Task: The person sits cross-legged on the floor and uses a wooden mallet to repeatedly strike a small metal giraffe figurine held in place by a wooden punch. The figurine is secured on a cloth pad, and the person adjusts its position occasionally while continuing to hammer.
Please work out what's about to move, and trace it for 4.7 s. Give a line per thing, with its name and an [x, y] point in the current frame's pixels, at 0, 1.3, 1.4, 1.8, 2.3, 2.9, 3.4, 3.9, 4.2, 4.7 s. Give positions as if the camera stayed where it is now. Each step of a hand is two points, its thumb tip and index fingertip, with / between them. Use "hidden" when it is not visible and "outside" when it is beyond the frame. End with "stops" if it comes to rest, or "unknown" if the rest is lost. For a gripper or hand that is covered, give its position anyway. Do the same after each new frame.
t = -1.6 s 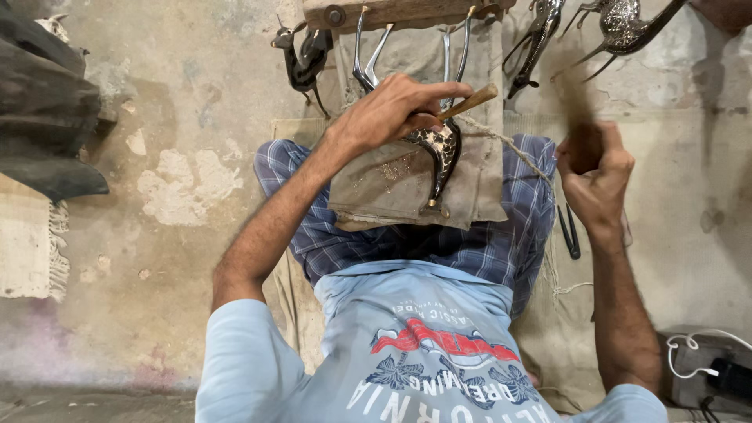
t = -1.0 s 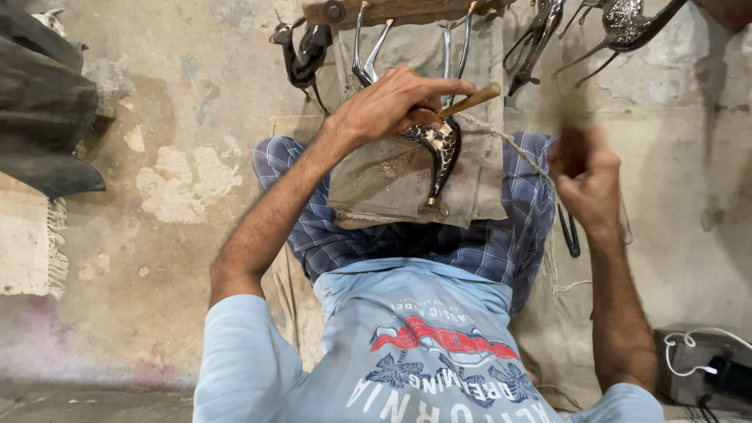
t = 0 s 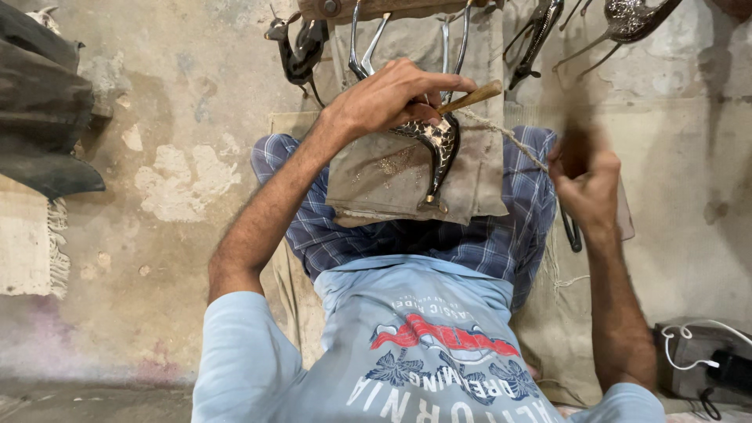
wooden mallet stick: [576, 123] [597, 65] [616, 62] [498, 59] [529, 14] [538, 23] [565, 13] [555, 29] [553, 13] [554, 21]
slim brown punch chisel: [470, 98] [441, 56] [435, 56] [354, 47] [389, 54] [433, 61] stops
beige twisted rope: [508, 134] [508, 134] [508, 134] [485, 120] [488, 39] [511, 114] stops
left hand: [435, 116]/[470, 84] [432, 93]/[435, 45] [429, 83]/[432, 41] [369, 78]/[344, 28] [401, 94]/[383, 43] [430, 99]/[428, 49] stops
right hand: [553, 160]/[554, 149] [555, 113]/[569, 94] [552, 104]/[567, 110] [483, 125]/[490, 86] [497, 27]/outside [528, 99]/[554, 56] [544, 62]/[572, 9] [572, 61]/outside [565, 59]/outside [564, 69]/outside

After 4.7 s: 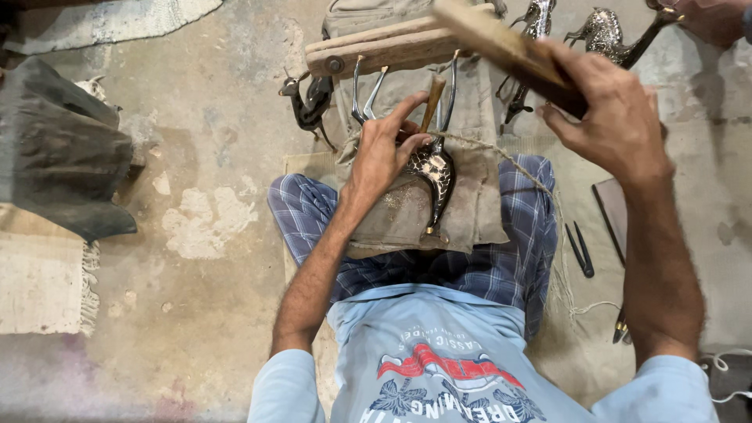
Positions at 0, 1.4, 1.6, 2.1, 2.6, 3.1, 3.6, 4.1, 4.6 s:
wooden mallet stick: [535, 68] [550, 73] [561, 96] [561, 94] [562, 65] [558, 70] [561, 90] [560, 88] [559, 95]
right hand: [549, 108]/[545, 49] [558, 94]/[559, 51] [576, 118]/[557, 76] [576, 115]/[556, 77] [570, 94]/[582, 40] [573, 108]/[582, 61] [566, 101]/[570, 58] [569, 107]/[571, 63] [563, 113]/[570, 67]

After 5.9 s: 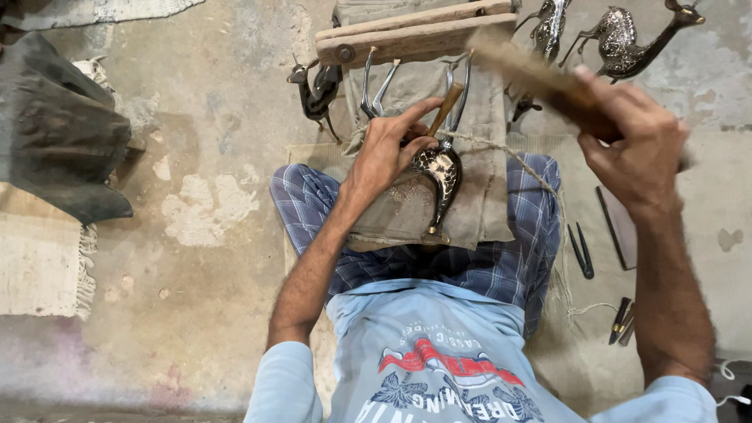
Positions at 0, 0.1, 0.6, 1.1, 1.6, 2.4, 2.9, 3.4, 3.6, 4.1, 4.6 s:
wooden mallet stick: [570, 96] [574, 81] [580, 81] [579, 89] [573, 106] [591, 93] [606, 139] [569, 115] [566, 126] [591, 141] [592, 141]
slim brown punch chisel: [444, 112] [444, 111] [446, 115] [446, 113] [446, 115] [447, 118] [444, 104] [462, 131] stops
left hand: [433, 144]/[439, 100] [434, 144]/[439, 101] [433, 146]/[442, 101] [433, 147]/[441, 103] [433, 146]/[441, 101] [433, 149]/[441, 109] [442, 135]/[440, 93] [448, 157]/[462, 116] stops
right hand: [579, 115]/[587, 73] [576, 130]/[589, 77] [591, 129]/[601, 77] [577, 130]/[582, 90] [585, 122]/[587, 78] [594, 126]/[595, 83] [514, 174]/[532, 152] [566, 152]/[593, 109] [590, 158]/[595, 110] [620, 155]/[614, 124] [617, 157]/[613, 124]

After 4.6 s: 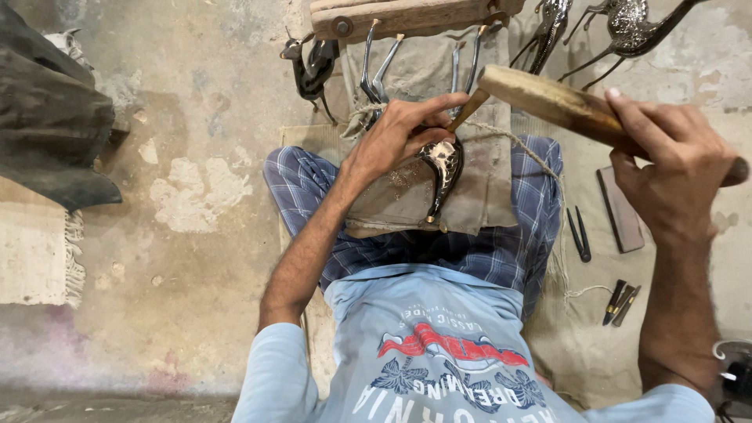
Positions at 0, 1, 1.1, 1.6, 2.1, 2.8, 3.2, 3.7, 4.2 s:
wooden mallet stick: [599, 120] [601, 120] [619, 97] [601, 113] [602, 112] [615, 118] [598, 110] [596, 116] [625, 91]
right hand: [624, 137]/[623, 102] [633, 140]/[625, 102] [634, 137]/[640, 97] [628, 135]/[633, 96] [623, 134]/[628, 96] [621, 137]/[621, 101] [622, 134]/[621, 91] [618, 137]/[611, 93] [623, 136]/[632, 90]

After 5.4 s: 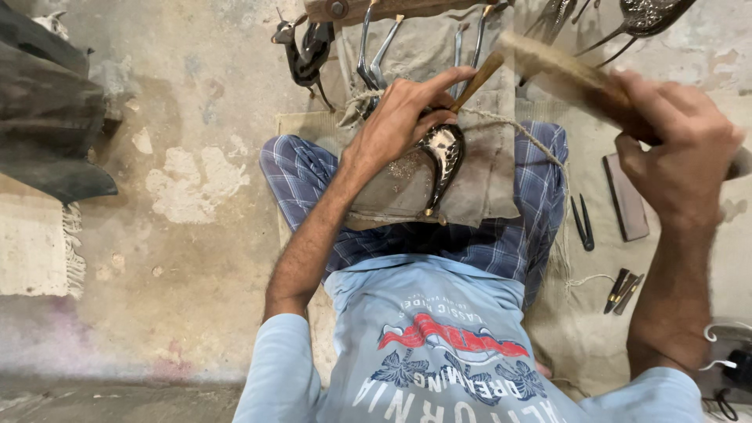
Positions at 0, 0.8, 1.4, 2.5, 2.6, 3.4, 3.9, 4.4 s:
wooden mallet stick: [611, 100] [646, 74] [635, 91] [611, 83] [624, 86] [636, 80] [627, 85] [603, 103]
right hand: [639, 123]/[645, 78] [651, 123]/[658, 59] [628, 130]/[637, 72] [624, 121]/[632, 71] [616, 130]/[630, 70] [615, 130]/[627, 75] [606, 142]/[620, 89] [588, 156]/[606, 104]

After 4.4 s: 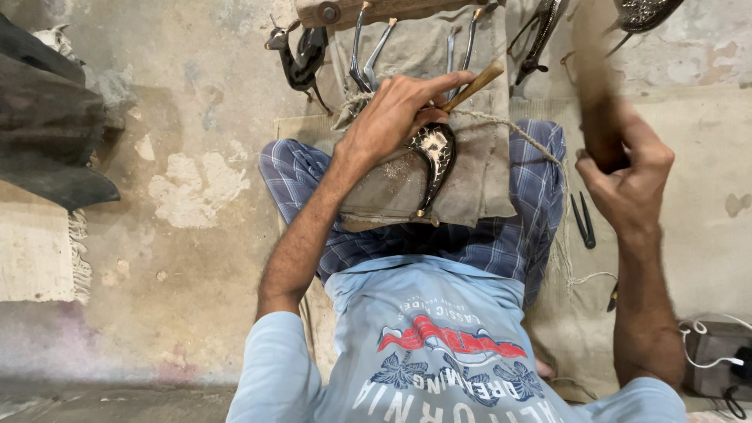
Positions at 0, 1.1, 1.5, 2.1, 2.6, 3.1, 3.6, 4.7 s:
wooden mallet stick: [599, 100] [597, 122] [555, 139] [418, 202] [478, 144] [586, 160] [602, 105] [571, 101]
slim brown punch chisel: [472, 87] [476, 92] [463, 73] [325, 87] [362, 81] [422, 66] [453, 74] [463, 81]
black engraved metal giraffe figurine: [428, 136] [428, 136] [428, 136] [416, 123] [412, 105] [430, 112] stops
left hand: [446, 120]/[474, 71] [442, 122]/[474, 80] [432, 105]/[460, 69] [344, 117]/[318, 72] [373, 112]/[360, 71] [420, 97]/[417, 47] [432, 101]/[452, 64] [434, 108]/[460, 68]
right hand: [586, 154]/[602, 101] [571, 179]/[593, 128] [561, 186]/[575, 136] [437, 216]/[437, 187] [461, 185]/[478, 154] [519, 170]/[538, 170] [548, 147]/[577, 118] [595, 139]/[610, 88]

